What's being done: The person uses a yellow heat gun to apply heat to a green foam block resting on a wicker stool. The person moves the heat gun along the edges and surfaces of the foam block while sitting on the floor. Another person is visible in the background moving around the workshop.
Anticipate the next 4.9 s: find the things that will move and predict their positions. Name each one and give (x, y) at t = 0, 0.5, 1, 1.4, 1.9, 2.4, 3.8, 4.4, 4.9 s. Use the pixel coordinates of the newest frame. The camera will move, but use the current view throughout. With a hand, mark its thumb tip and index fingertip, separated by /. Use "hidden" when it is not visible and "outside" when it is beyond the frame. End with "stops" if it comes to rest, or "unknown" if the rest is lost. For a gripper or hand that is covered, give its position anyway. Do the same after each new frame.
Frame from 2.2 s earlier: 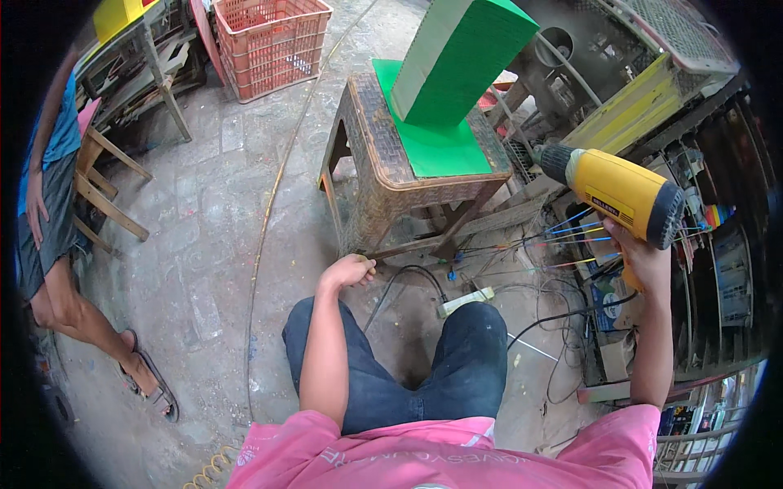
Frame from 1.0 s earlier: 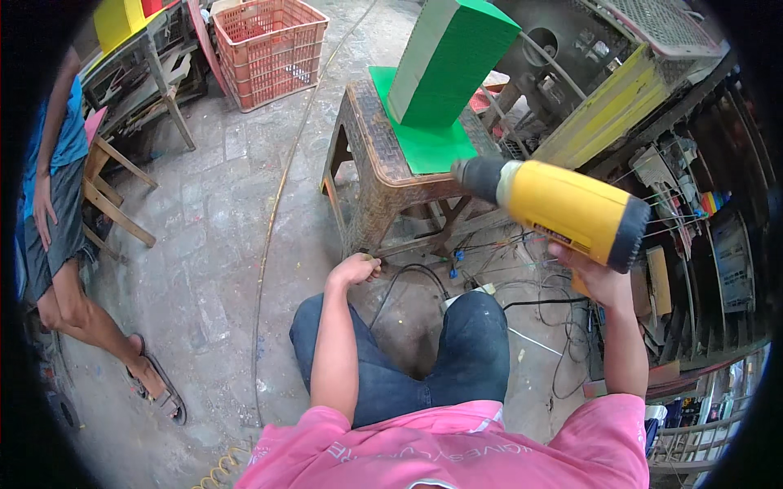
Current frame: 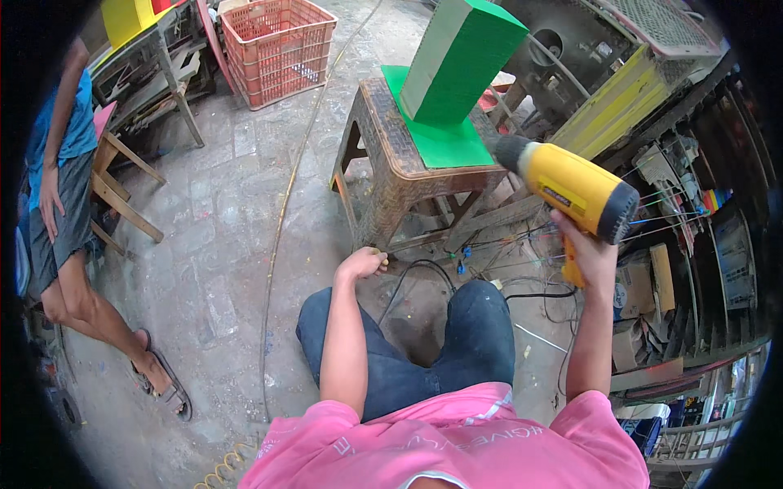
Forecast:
yellow heat gun: (570, 192) (550, 195) (586, 216) (579, 222) (543, 238) (554, 212) (554, 205) (545, 200) (551, 204)
left hand: (385, 254)/(385, 265) (382, 255)/(382, 265) (380, 255)/(381, 265) (380, 254)/(380, 266) (378, 255)/(377, 266) (370, 259)/(372, 268) (357, 263)/(362, 269) (351, 266)/(356, 270) (358, 265)/(362, 271)
right hand: (555, 217)/(564, 208) (535, 222)/(545, 213) (571, 241)/(579, 235) (562, 246)/(570, 241) (528, 271)/(540, 254) (536, 234)/(548, 227) (526, 234)/(551, 216) (520, 224)/(538, 209) (531, 231)/(550, 216)

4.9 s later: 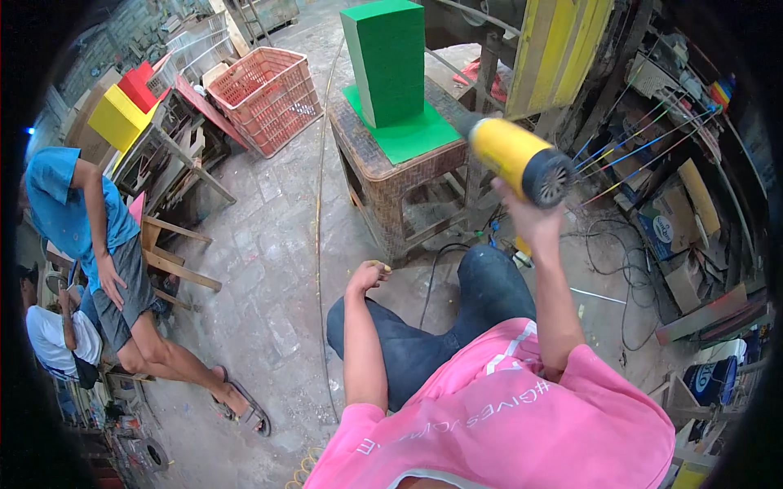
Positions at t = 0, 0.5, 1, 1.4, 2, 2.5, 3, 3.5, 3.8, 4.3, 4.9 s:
yellow heat gun: (511, 156) (542, 143) (535, 142) (497, 166) (487, 164) (523, 161) (447, 186) (449, 186) (518, 156) (499, 176) (500, 191)
right hand: (498, 189)/(517, 168) (525, 170)/(537, 161) (509, 178)/(521, 155) (494, 195)/(512, 168) (486, 190)/(502, 167) (508, 188)/(522, 174) (448, 218)/(467, 190) (458, 219)/(463, 200) (500, 185)/(510, 177) (494, 209)/(500, 194) (503, 221)/(508, 199)

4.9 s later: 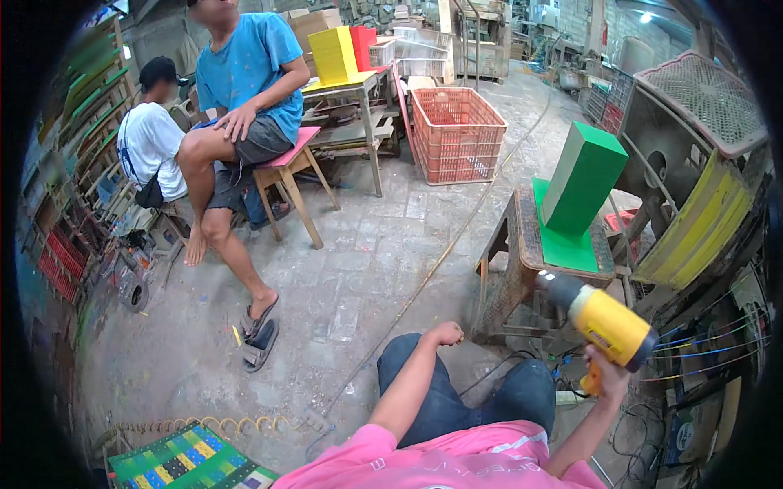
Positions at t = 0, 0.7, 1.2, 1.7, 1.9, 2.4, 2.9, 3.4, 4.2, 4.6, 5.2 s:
yellow heat gun: (602, 324) (636, 306) (602, 319) (561, 323) (635, 314) (595, 316) (560, 322) (569, 322) (594, 343) (690, 410) hidden
left hand: (463, 334)/(461, 342) (454, 333)/(456, 340) (455, 334)/(456, 339) (455, 334)/(458, 339) (452, 332)/(456, 337) (450, 333)/(454, 337) (453, 333)/(455, 338) (455, 334)/(455, 339) (452, 355)/(459, 356) (401, 313)/(420, 323) (486, 239)/(504, 265)
right hand: (592, 347)/(603, 333) (614, 324)/(620, 322) (589, 341)/(600, 331) (558, 345)/(572, 331) (610, 329)/(618, 326) (583, 341)/(596, 331) (553, 345)/(573, 326) (563, 350)/(579, 333) (601, 382)/(610, 366) unknown

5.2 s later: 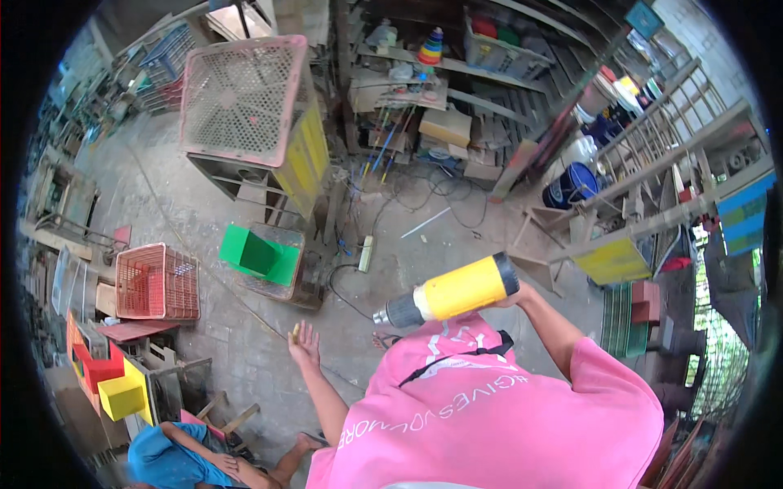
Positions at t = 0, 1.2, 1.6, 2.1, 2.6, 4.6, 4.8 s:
yellow heat gun: (455, 293) (523, 203) (524, 156) (535, 132) (539, 135) (557, 195) (568, 172)
left hand: (287, 333)/(297, 323) (345, 179)/(360, 168) (375, 198)/(389, 183) (514, 170)/(506, 153) (537, 178)/(536, 161) (525, 68)/(515, 58) (534, 60)/(529, 57)
right hand: (476, 312)/(466, 295) (537, 220)/(526, 185) (540, 177)/(514, 162) (550, 152)/(513, 138) (555, 156)/(510, 135) (572, 225)/(573, 194) (576, 197)/(581, 172)

